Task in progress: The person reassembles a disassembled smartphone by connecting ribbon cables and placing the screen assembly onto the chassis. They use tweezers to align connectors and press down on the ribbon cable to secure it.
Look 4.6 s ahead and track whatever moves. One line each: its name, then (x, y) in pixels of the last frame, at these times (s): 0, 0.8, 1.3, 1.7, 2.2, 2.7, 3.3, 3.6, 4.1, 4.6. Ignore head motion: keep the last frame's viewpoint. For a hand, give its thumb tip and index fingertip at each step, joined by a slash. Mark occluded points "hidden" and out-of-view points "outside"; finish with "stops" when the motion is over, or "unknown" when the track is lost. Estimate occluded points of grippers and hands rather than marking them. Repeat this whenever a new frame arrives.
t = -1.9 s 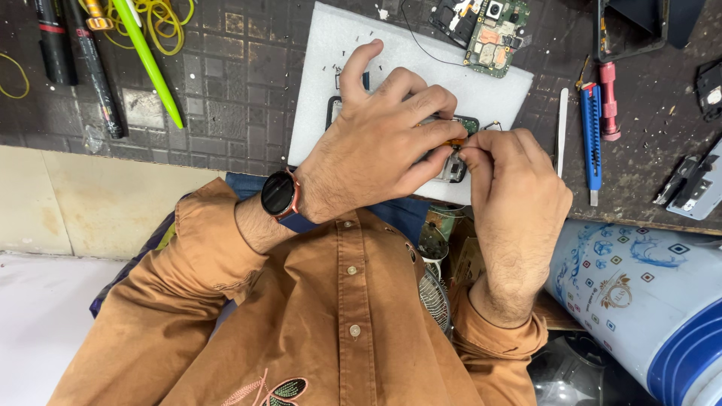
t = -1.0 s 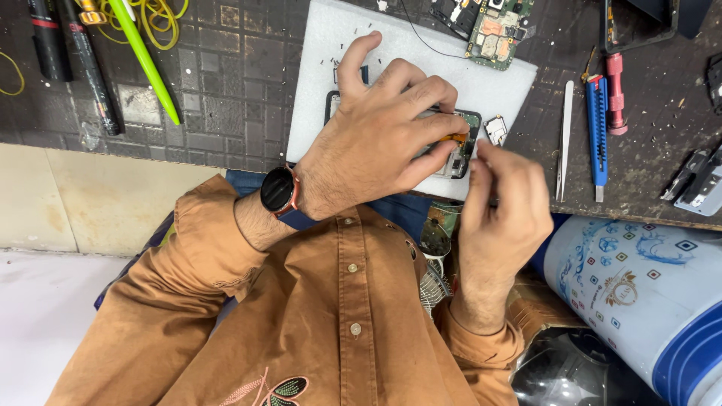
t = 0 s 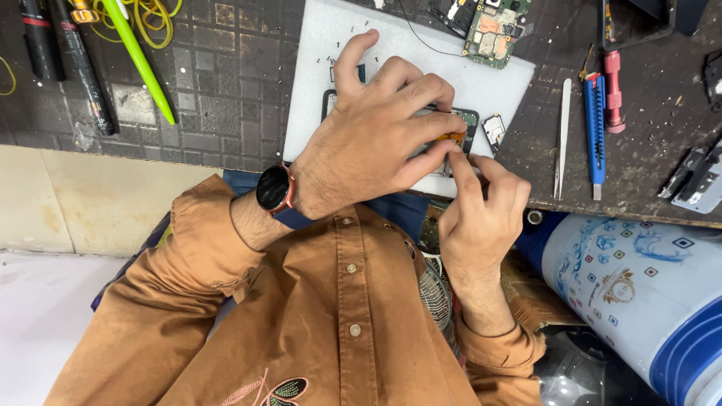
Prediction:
orange ribbon cable: (452, 136) (453, 138) (455, 134) (454, 137) (445, 134) (438, 135) (440, 131) (441, 131) (448, 134) (440, 134)
right hand: (469, 186)/(457, 151) (479, 182)/(458, 150) (486, 182)/(460, 148) (485, 181)/(458, 149) (486, 187)/(457, 150) (479, 177)/(475, 150) (478, 176)/(469, 139) (470, 184)/(467, 141) (471, 180)/(469, 136) (464, 180)/(471, 139)

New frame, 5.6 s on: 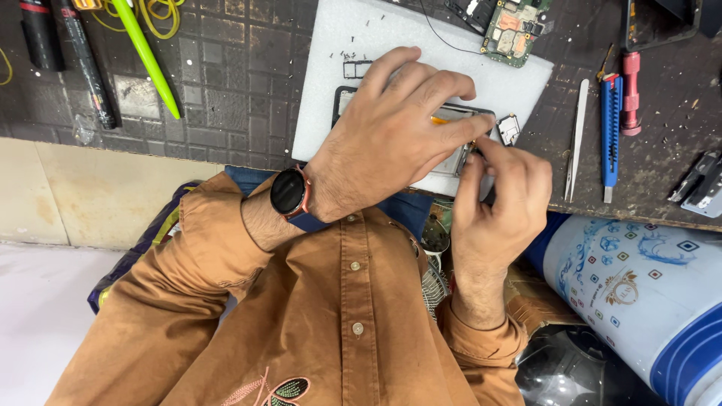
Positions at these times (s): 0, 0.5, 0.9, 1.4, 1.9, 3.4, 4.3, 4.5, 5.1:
orange ribbon cable: (440, 121) hidden hidden hidden hidden (431, 115) (450, 123) (463, 128) (443, 122)
left hand: (452, 137)/(476, 121) (457, 130)/(475, 115) (454, 137)/(472, 119) (456, 137)/(474, 119) (458, 138)/(472, 121) (464, 136)/(471, 113) (460, 139)/(463, 116) (458, 136)/(451, 118) (455, 139)/(469, 134)
right hand: (474, 157)/(486, 142) (466, 176)/(475, 140) (476, 186)/(480, 143) (476, 186)/(482, 138) (467, 184)/(483, 139) (474, 153)/(488, 142) (474, 152)/(485, 135) stops

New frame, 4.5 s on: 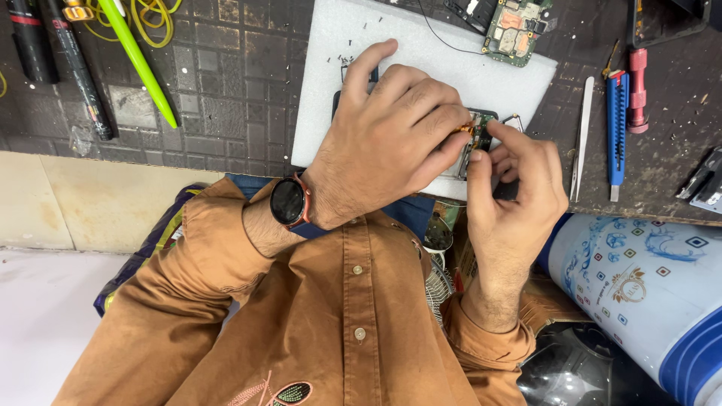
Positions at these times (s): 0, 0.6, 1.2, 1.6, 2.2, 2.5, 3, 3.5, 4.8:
orange ribbon cable: (464, 129) (443, 123) (442, 121) (434, 116) (433, 116) (433, 115) (433, 115) (432, 114) (438, 117)
left hand: (459, 138)/(452, 119) (456, 140)/(470, 135) (459, 143)/(473, 128) (462, 143)/(471, 128) (463, 150)/(474, 127) (463, 149)/(475, 128) (464, 141)/(476, 126) (433, 147)/(476, 124) (435, 146)/(474, 131)
right hand: (479, 153)/(490, 134) (479, 148)/(491, 143) (489, 145)/(493, 143) (486, 143)/(491, 142) (482, 143)/(490, 141) (490, 149)/(502, 144) (470, 155)/(485, 147) (471, 147)/(479, 147) (495, 158)/(497, 160)

